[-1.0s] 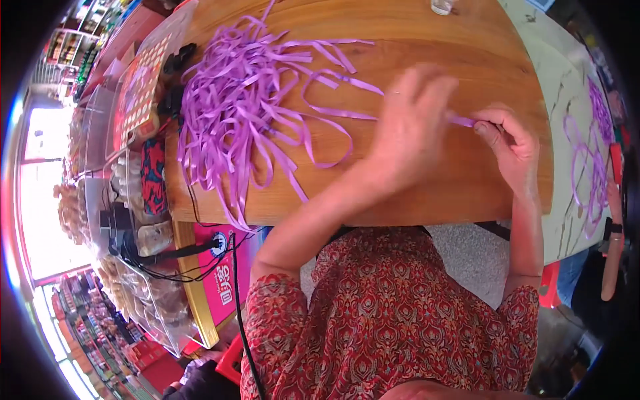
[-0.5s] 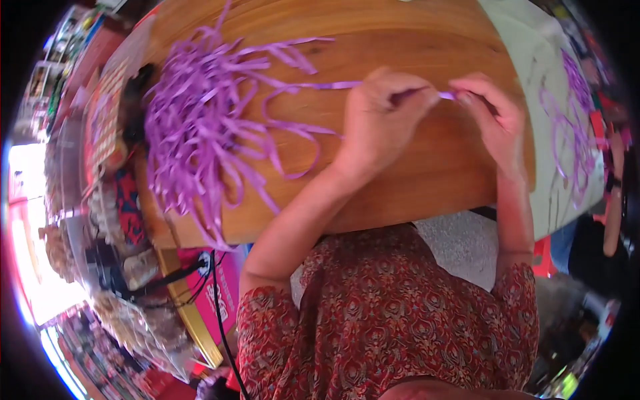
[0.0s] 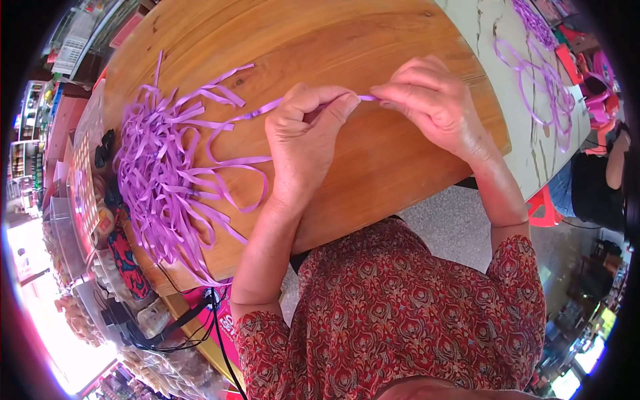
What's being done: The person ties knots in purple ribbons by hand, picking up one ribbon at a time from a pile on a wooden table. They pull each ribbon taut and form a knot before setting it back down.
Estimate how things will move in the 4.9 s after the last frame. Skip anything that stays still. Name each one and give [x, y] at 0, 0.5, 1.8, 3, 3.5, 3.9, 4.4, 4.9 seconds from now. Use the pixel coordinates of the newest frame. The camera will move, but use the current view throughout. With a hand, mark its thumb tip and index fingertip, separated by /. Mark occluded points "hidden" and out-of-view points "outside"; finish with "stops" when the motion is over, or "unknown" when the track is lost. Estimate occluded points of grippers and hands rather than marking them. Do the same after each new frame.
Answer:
purple ribbon: [250, 114] [252, 109] [256, 108] [265, 107] [271, 105] [272, 104] [276, 102] [278, 101]
right hand: [392, 101]/[383, 89] [382, 107]/[366, 97] [368, 108]/[354, 89] [369, 98]/[367, 91] [370, 89]/[367, 93] [376, 87]/[367, 94] [369, 95]/[363, 94] [383, 93]/[379, 77]

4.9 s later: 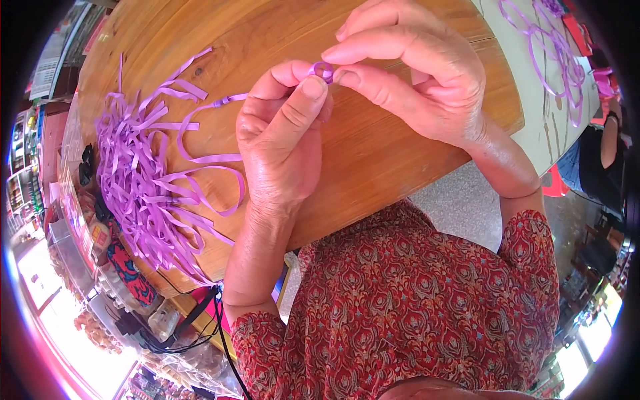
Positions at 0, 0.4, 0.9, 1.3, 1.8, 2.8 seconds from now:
purple ribbon: [222, 102] [224, 99] [224, 99] [224, 98] [222, 97] [279, 87]
left hand: [309, 82]/[310, 65] [332, 87]/[326, 65] [307, 82]/[319, 83] [318, 81]/[329, 81] [299, 77]/[304, 91] [271, 113]/[265, 100]
right hand: [366, 70]/[356, 48] [371, 104]/[376, 96] [356, 81]/[349, 59] [337, 106]/[320, 66] [362, 85]/[360, 71] outside

